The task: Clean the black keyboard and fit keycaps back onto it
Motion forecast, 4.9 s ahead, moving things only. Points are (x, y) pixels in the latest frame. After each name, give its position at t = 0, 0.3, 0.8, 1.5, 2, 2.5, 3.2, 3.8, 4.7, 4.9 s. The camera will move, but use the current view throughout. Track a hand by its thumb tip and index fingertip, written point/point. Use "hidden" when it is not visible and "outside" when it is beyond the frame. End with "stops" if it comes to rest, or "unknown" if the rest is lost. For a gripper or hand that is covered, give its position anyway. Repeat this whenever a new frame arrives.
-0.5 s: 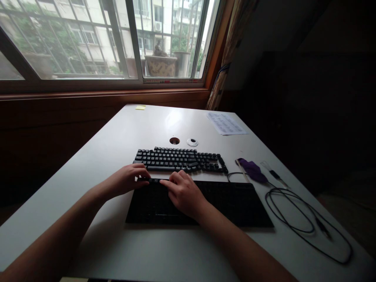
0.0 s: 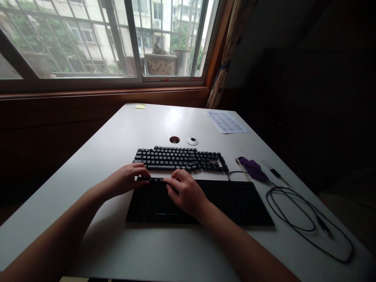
left hand: (148, 181)/(149, 180) (151, 183)/(155, 179) (154, 182)/(157, 182) (147, 144)/(145, 145) (153, 149)/(150, 148) (153, 149)/(151, 149) (152, 148)/(151, 147) (151, 144)/(151, 145) (152, 148)/(151, 148) (152, 148)/(151, 148)

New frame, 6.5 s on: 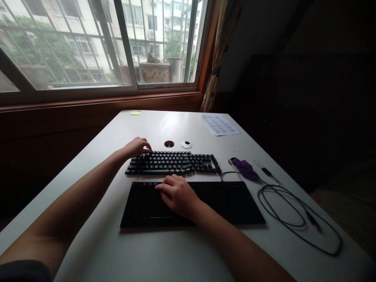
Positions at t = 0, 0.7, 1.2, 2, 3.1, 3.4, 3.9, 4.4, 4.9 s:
black keycap: (150, 152) (151, 157) (162, 182) (167, 184) stops
purple cleaning cloth: (245, 169) (245, 169) (245, 169) (245, 169) (242, 168) (254, 160) (219, 172) (179, 190) (179, 192)
left hand: (152, 153)/(151, 152) (151, 160)/(150, 157) (159, 186)/(161, 181) (165, 188)/(166, 180) (165, 190)/(165, 183) (165, 188)/(164, 182) (165, 186)/(167, 184) (168, 186)/(168, 186) (168, 185)/(169, 187)
right hand: (162, 193)/(156, 189) (169, 181)/(163, 180) (166, 183)/(168, 186) (171, 182)/(173, 186) (243, 164)/(246, 167) (260, 153)/(261, 153) (222, 162)/(223, 163) (173, 181)/(173, 182) (170, 187)/(168, 182)

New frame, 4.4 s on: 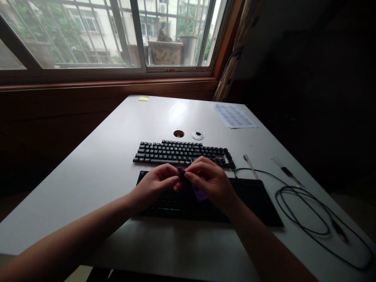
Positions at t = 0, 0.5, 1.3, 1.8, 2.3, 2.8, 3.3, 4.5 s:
black keycap: (180, 177) (179, 178) (181, 181) (181, 179) (179, 185) (179, 181) hidden (176, 182)
left hand: (180, 179)/(180, 179) (181, 178)/(181, 180) (182, 182)/(183, 183) (180, 182)/(181, 179) (181, 187)/(181, 184) (179, 184)/(180, 181) (180, 190)/(180, 187) (174, 185)/(176, 181)
right hand: (187, 174)/(187, 175) (183, 180)/(181, 175) (190, 177)/(186, 180) (195, 177)/(190, 176) (190, 185)/(182, 185) (197, 180)/(191, 178) (189, 191)/(181, 189) (197, 182)/(189, 179)

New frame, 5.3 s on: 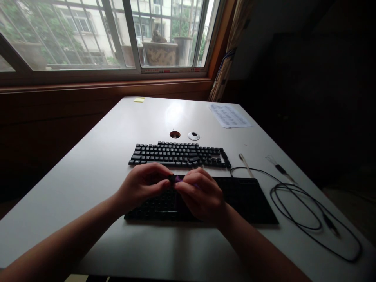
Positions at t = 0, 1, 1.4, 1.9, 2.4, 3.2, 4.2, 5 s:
purple cleaning cloth: (180, 190) (183, 195) (182, 196) (183, 197) (181, 196) (182, 196) (183, 195) (185, 193)
right hand: (183, 189)/(176, 188) (177, 179)/(178, 181) (177, 180)/(178, 183) (178, 178)/(179, 181) (176, 181)/(176, 185) (179, 182)/(176, 181) (181, 178)/(180, 179) (182, 176)/(181, 179)

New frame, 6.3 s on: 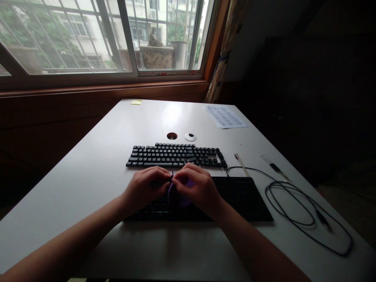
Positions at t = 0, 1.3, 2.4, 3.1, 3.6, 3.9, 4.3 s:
right hand: (176, 180)/(176, 182) (181, 173)/(182, 177) (175, 181)/(176, 182) (175, 181)/(176, 182) (181, 174)/(182, 178) (176, 182)/(177, 182) (183, 172)/(184, 177)

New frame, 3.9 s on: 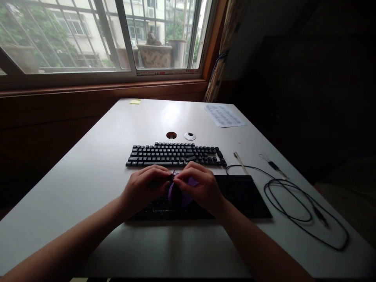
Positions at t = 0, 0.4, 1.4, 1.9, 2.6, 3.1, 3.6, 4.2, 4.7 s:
black keycap: (172, 178) (174, 179) (170, 176) (172, 178) (169, 178) (168, 176) (166, 170) (167, 172) (172, 177)
left hand: (168, 181)/(171, 178) (169, 185)/(173, 181) (166, 180)/(168, 175) (170, 183)/(171, 180) (168, 183)/(165, 177) (167, 181)/(167, 174) (163, 173)/(164, 168) (167, 175)/(166, 171) (173, 182)/(172, 176)
right hand: (177, 181)/(177, 181) (183, 171)/(184, 176) (183, 173)/(183, 175) (177, 179)/(177, 181) (186, 168)/(186, 172) (183, 170)/(185, 175) (183, 170)/(184, 174) (184, 170)/(185, 174) (177, 181)/(176, 181)

